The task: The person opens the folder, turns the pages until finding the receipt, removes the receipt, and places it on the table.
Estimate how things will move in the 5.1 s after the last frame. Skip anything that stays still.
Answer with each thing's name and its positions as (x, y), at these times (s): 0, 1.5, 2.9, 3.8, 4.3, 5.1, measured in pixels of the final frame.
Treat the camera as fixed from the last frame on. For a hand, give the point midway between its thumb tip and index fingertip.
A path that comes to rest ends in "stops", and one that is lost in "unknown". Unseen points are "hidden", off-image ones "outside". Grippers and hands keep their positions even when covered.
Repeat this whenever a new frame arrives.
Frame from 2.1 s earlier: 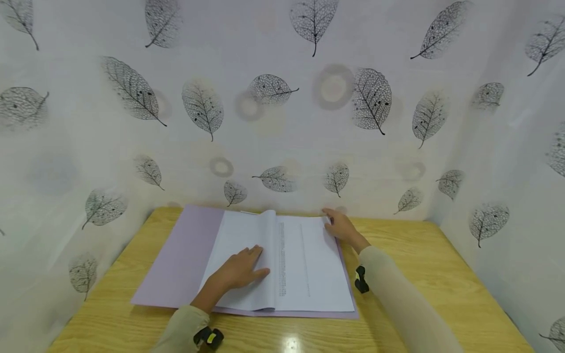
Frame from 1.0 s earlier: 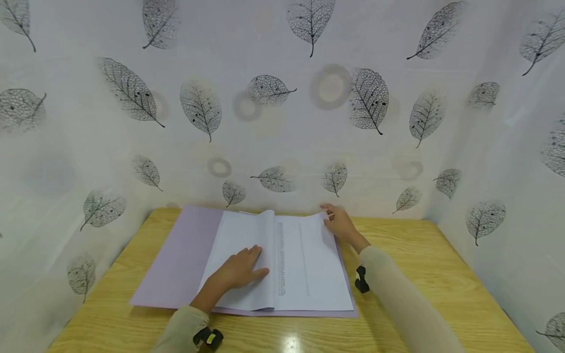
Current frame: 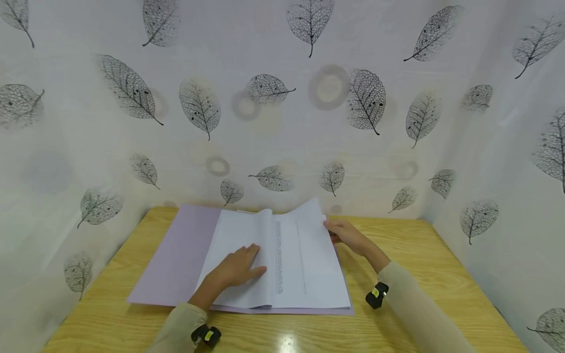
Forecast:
white printed page: (306, 256) (291, 250) (275, 251) (258, 249) (250, 252) (243, 255)
right hand: (324, 230) (297, 236) (288, 238) (285, 239) (288, 237) (305, 224)

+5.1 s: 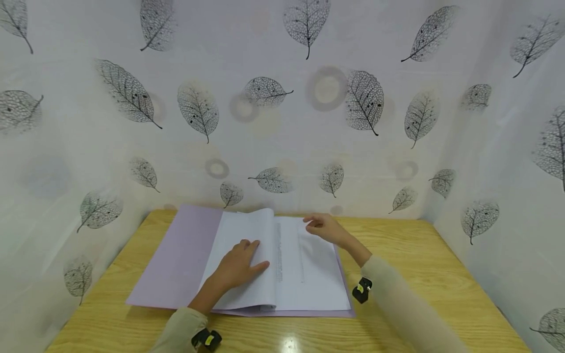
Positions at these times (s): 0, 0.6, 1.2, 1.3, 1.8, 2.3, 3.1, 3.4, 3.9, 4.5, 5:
white printed page: (243, 257) (229, 261) stops
white printed page: (308, 264) (308, 264) (308, 264) (308, 264) (308, 264) (305, 263) (304, 261) (304, 260) (305, 258) (302, 257) (298, 256)
right hand: (305, 225) (320, 217) (325, 219) (325, 219) (323, 217) (322, 215) (318, 226) (321, 227) (323, 231) (318, 235) (310, 239)

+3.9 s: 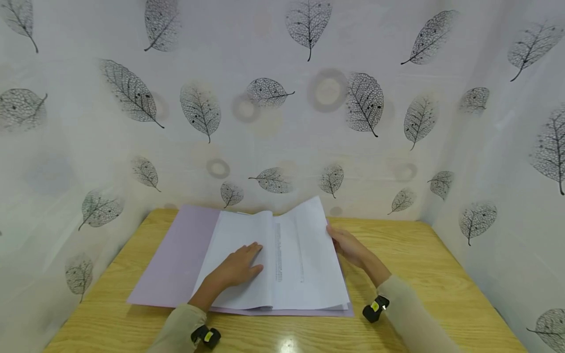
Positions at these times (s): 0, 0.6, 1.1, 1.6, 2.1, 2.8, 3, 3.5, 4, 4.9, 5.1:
white printed page: (306, 256) (305, 254) (300, 253) (289, 253) (278, 250) (271, 251) (271, 251) (266, 253) (253, 253) (248, 256) (247, 256)
left hand: (260, 257) (260, 256) (261, 256) (261, 256) (261, 252) (248, 227) (255, 226) (270, 246) (267, 248) (263, 254) (263, 255)
right hand: (323, 231) (318, 235) (309, 239) (296, 239) (287, 241) (284, 245) (284, 245) (284, 244) (285, 243) (302, 230) (306, 232)

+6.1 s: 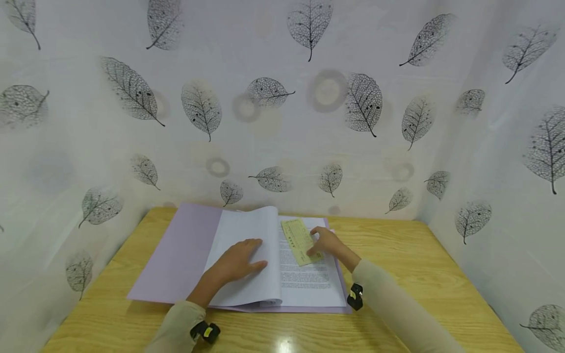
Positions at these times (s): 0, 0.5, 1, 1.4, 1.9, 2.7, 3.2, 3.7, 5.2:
pale yellow receipt: (301, 242) (302, 242) (302, 242) (302, 243) (301, 243) (300, 242) (300, 242) (307, 235) (364, 248)
right hand: (310, 245) (313, 246) (313, 249) (313, 252) (312, 251) (313, 253) (314, 245) (324, 236) (379, 233)

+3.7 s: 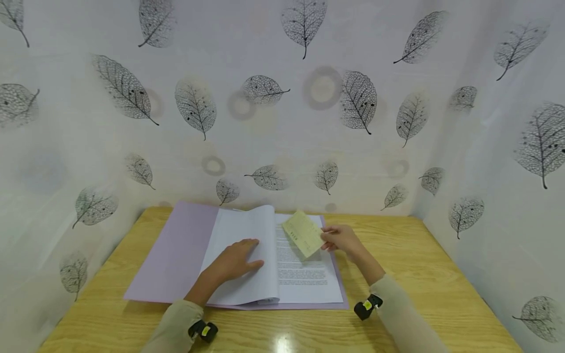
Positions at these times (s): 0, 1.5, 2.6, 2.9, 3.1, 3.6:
pale yellow receipt: (304, 233) (359, 245) (372, 250) stops
right hand: (321, 234) (375, 229) (387, 239) stops

